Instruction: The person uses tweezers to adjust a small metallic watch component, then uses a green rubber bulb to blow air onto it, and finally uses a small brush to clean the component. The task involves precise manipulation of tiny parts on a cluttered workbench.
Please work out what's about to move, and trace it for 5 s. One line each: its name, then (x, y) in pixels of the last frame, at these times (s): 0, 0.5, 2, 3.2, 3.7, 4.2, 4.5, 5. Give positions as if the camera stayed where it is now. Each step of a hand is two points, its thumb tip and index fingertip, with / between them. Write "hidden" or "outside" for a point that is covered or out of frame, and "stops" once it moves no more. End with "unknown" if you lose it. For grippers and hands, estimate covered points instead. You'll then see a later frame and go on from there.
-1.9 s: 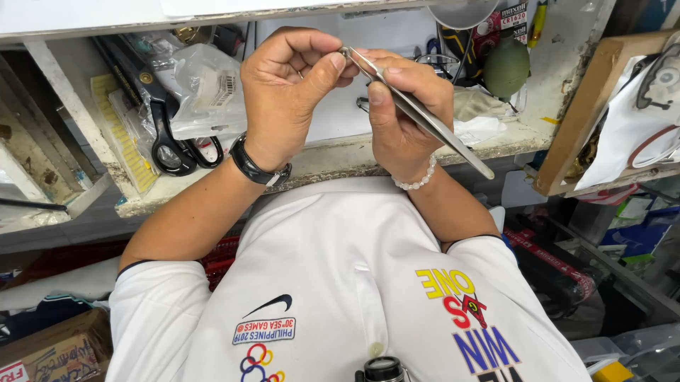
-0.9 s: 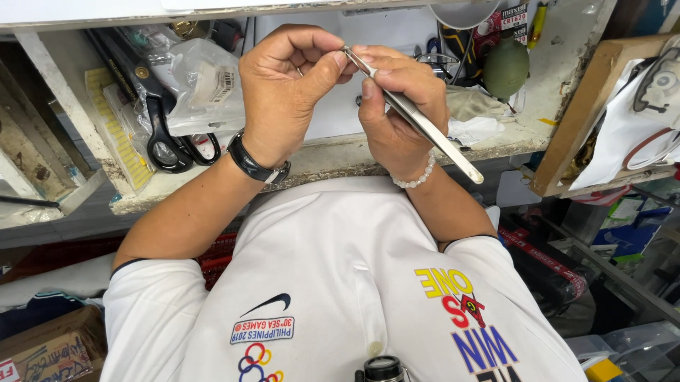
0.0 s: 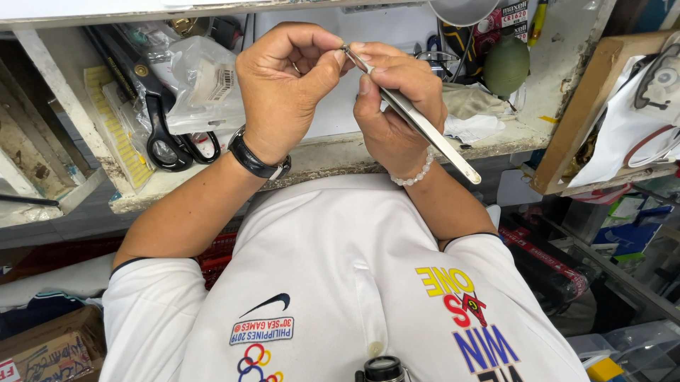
silver metal tweezers: (412, 114) (406, 118) (397, 122) (400, 118) (400, 119) (397, 123) (396, 126) (404, 123)

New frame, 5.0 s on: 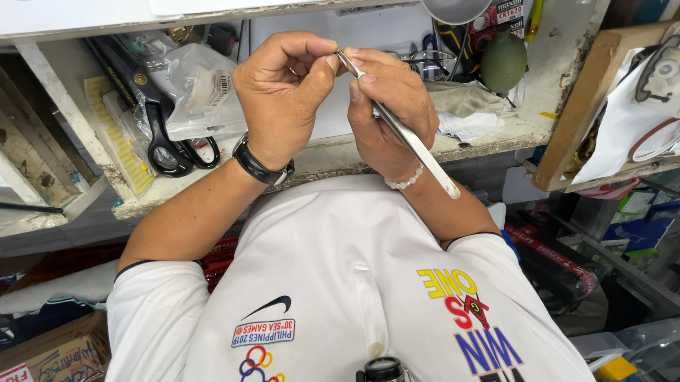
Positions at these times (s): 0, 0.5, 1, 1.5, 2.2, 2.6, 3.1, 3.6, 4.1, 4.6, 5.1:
silver metal tweezers: (397, 123) (399, 122) (399, 117) (470, 99) (364, 64) hidden hidden hidden hidden (395, 88) (471, 74)
tiny round metal watch component: (337, 51) (336, 52) (335, 51) (333, 52) (346, 55) (354, 61) (361, 69) (362, 68) (366, 68) (354, 57) (346, 48)
left hand: (331, 56)/(330, 49) (330, 57)/(328, 51) (329, 53)/(327, 49) (328, 52)/(325, 50) (340, 61)/(335, 53) (347, 64)/(343, 55) (351, 72)/(353, 62) (357, 75)/(353, 61) (359, 72)/(357, 63) (352, 62)/(349, 52) (342, 55)/(340, 40)
right hand: (357, 88)/(366, 85) (357, 89)/(367, 81) (355, 87)/(366, 78) (421, 77)/(389, 78) (375, 70)/(358, 65) (372, 64)/(362, 52) (376, 68)/(367, 63) (374, 66)/(371, 63) (375, 75)/(372, 61) (373, 87)/(372, 58) (524, 50)/(452, 55)

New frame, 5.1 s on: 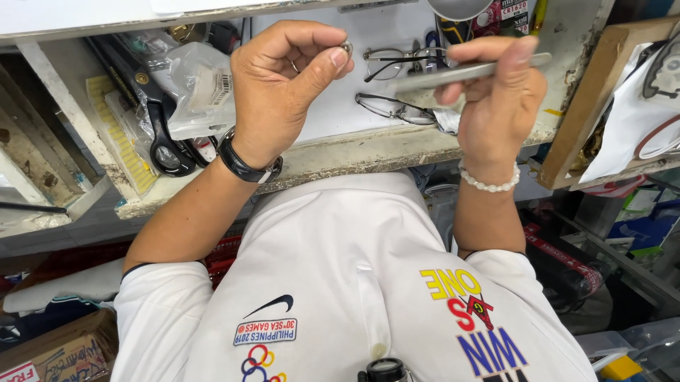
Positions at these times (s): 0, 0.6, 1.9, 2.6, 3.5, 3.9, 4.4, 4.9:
silver metal tweezers: (473, 72) (444, 86) (449, 98) (428, 109) (420, 117) (418, 122) (420, 118) (418, 116)
tiny round metal watch component: (346, 47) (343, 47) (335, 51) stops
left hand: (343, 54)/(340, 39) (342, 53)/(334, 45) (332, 53)/(326, 51) (330, 56)/(323, 56) stops
right hand: (527, 47)/(454, 53) (426, 80)/(443, 72) (421, 95)/(421, 69) (384, 92)/(402, 80) (376, 96)/(392, 86) (380, 107)/(392, 91) (378, 96)/(389, 82) (372, 91)/(378, 82)

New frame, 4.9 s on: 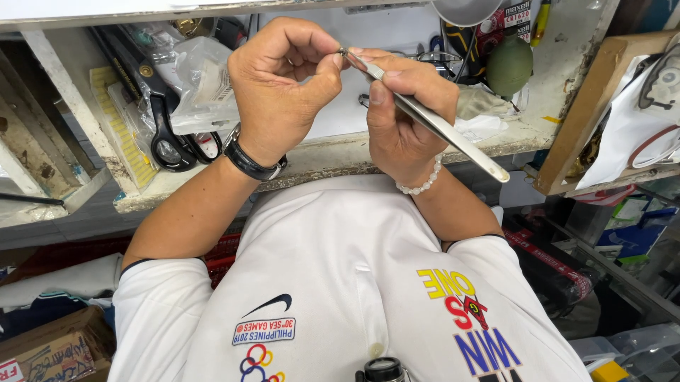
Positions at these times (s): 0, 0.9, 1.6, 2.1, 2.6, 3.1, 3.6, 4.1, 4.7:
silver metal tweezers: (426, 115) (428, 113) (424, 115) (412, 121) (408, 123) (409, 122) (424, 112) (424, 114) (431, 110)
right hand: (382, 88)/(388, 80) (387, 87)/(400, 81) (386, 92)/(402, 83) (380, 98)/(390, 89) (377, 98)/(390, 89) (379, 98)/(392, 89) (390, 89)/(406, 82) (391, 91)/(407, 84) (398, 91)/(416, 85)

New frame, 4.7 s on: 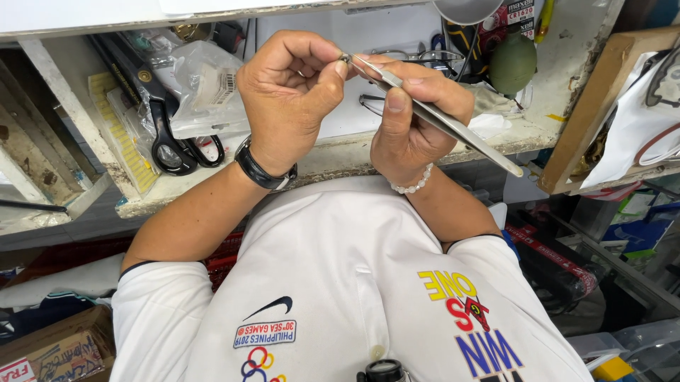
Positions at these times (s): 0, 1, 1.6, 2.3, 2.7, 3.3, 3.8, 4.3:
silver metal tweezers: (433, 115) (433, 115) (425, 118) (416, 120) (409, 123) (409, 120) (405, 124) (397, 122)
tiny round metal watch component: (345, 57) (347, 50) (344, 50) (340, 47) stops
left hand: (341, 63)/(334, 57) (346, 57)/(338, 49) (342, 55)/(334, 51) (339, 57)/(330, 51) (336, 56)/(327, 52) (336, 56)/(327, 52) (337, 54)/(329, 50) (333, 51)/(327, 47)
right hand: (399, 94)/(417, 89) (387, 86)/(404, 79) (381, 88)/(399, 81) (377, 92)/(390, 86) (375, 95)/(390, 89) (376, 93)/(387, 88) (372, 98)/(387, 94) (366, 98)/(375, 92)

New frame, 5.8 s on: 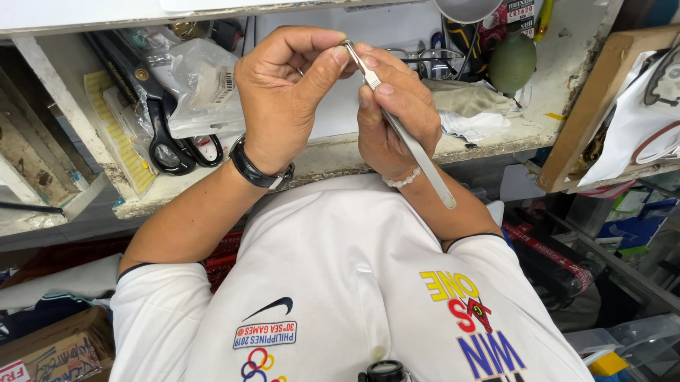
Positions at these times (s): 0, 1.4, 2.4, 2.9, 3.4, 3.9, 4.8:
silver metal tweezers: (401, 124) (418, 122) (414, 123) (420, 122) (476, 100) (425, 45) (396, 54)
tiny round metal watch component: (346, 42) (349, 51) (347, 50) (347, 50) (350, 40) (360, 48) (369, 64)
left hand: (344, 51)/(340, 40) (347, 56)/(343, 49) (347, 57)/(339, 47) (346, 57)/(338, 48) (344, 50)/(341, 38) (355, 60)/(353, 42) (361, 69)/(362, 60)
right hand: (369, 96)/(383, 93) (382, 93)/(395, 90) (378, 93)/(392, 92) (383, 95)/(398, 91) (443, 86)/(450, 59) (390, 46)/(388, 39) (379, 62)/(382, 69)

